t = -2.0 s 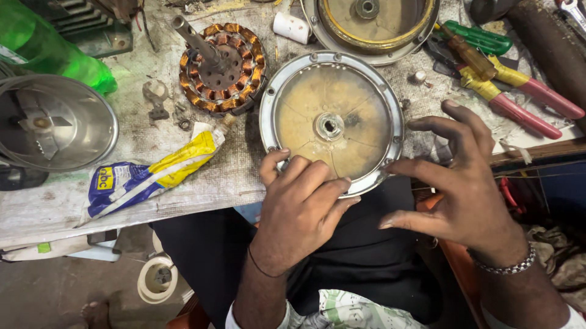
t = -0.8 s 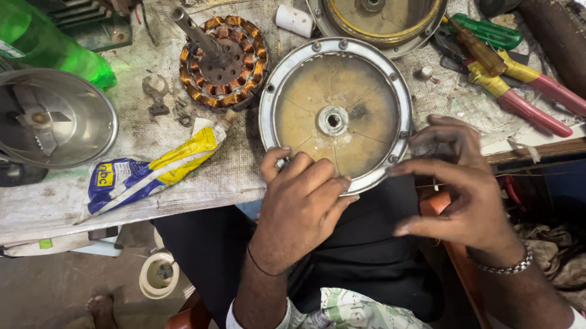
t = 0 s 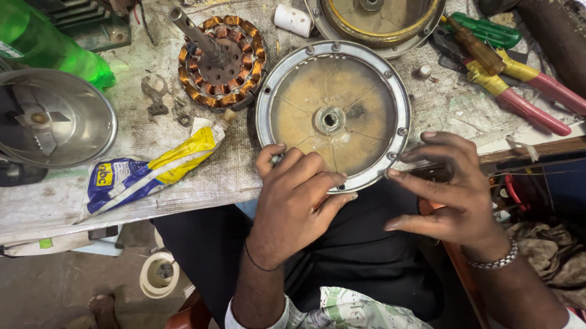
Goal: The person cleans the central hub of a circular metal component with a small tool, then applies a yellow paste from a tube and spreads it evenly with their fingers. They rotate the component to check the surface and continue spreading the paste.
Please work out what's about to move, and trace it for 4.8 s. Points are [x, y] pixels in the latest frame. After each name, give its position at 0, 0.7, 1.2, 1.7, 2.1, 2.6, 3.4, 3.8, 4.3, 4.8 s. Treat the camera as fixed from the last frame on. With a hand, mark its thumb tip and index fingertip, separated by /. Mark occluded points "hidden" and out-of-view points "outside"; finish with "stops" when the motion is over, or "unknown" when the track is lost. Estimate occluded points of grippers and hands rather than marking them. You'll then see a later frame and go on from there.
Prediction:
round metal fan motor cover with silver rim: [332, 117] [333, 117] [334, 117] [335, 116] [334, 116] [336, 116] [334, 127] stops
left hand: [352, 200]/[343, 184] [354, 202]/[341, 184] [352, 200]/[342, 183] [356, 207]/[342, 189] [356, 206]/[343, 188] [357, 204]/[342, 188] [320, 181]/[297, 155] [283, 151]/[250, 125] [290, 152]/[254, 120] [291, 152]/[256, 120]
right hand: [388, 233]/[394, 180] [380, 228]/[398, 169] [363, 248]/[373, 200] [368, 231]/[359, 123] [359, 235]/[357, 133] [387, 223]/[361, 139] [402, 124]/[412, 81] [388, 126]/[392, 78] [364, 186]/[359, 121] [364, 192]/[358, 117]

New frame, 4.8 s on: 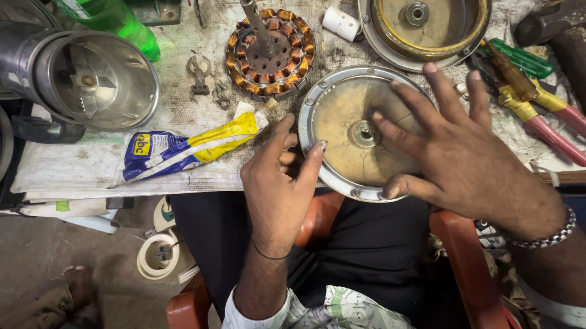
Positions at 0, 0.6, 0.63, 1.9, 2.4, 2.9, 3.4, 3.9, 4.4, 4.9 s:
left hand: [323, 149]/[293, 114] [323, 149]/[294, 114] [323, 149]/[294, 114] [322, 152]/[294, 115] [325, 153]/[295, 115] [340, 168]/[297, 115] [313, 153]/[272, 116] [326, 169]/[281, 120] [319, 179]/[330, 159] [345, 209]/[336, 171]
right hand: [389, 196]/[388, 125] [379, 197]/[386, 123] [380, 197]/[386, 122] [381, 197]/[380, 115] [376, 212]/[385, 122] [374, 210]/[392, 119] [395, 205]/[411, 135] [386, 215]/[399, 130] [447, 171]/[464, 121] [376, 206]/[392, 134]

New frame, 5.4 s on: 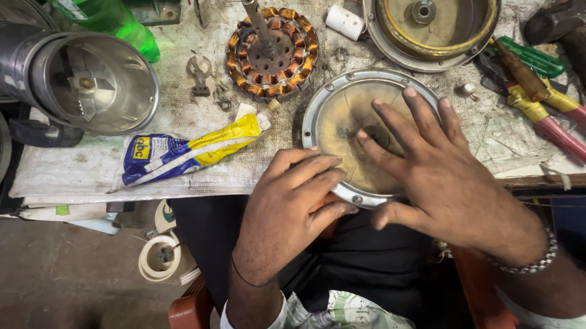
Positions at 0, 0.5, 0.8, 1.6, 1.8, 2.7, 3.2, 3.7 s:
left hand: [349, 212]/[341, 174] [350, 212]/[339, 174] [349, 210]/[339, 172] [349, 211]/[338, 173] [350, 212]/[339, 174] [350, 211]/[342, 174] [356, 215]/[345, 182] [359, 220]/[357, 185]
right hand: [377, 230]/[369, 142] [390, 232]/[371, 147] [409, 223]/[397, 134] [407, 240]/[392, 149] [410, 243]/[395, 160] [402, 217]/[391, 134] [388, 234]/[396, 138] [381, 227]/[396, 126]

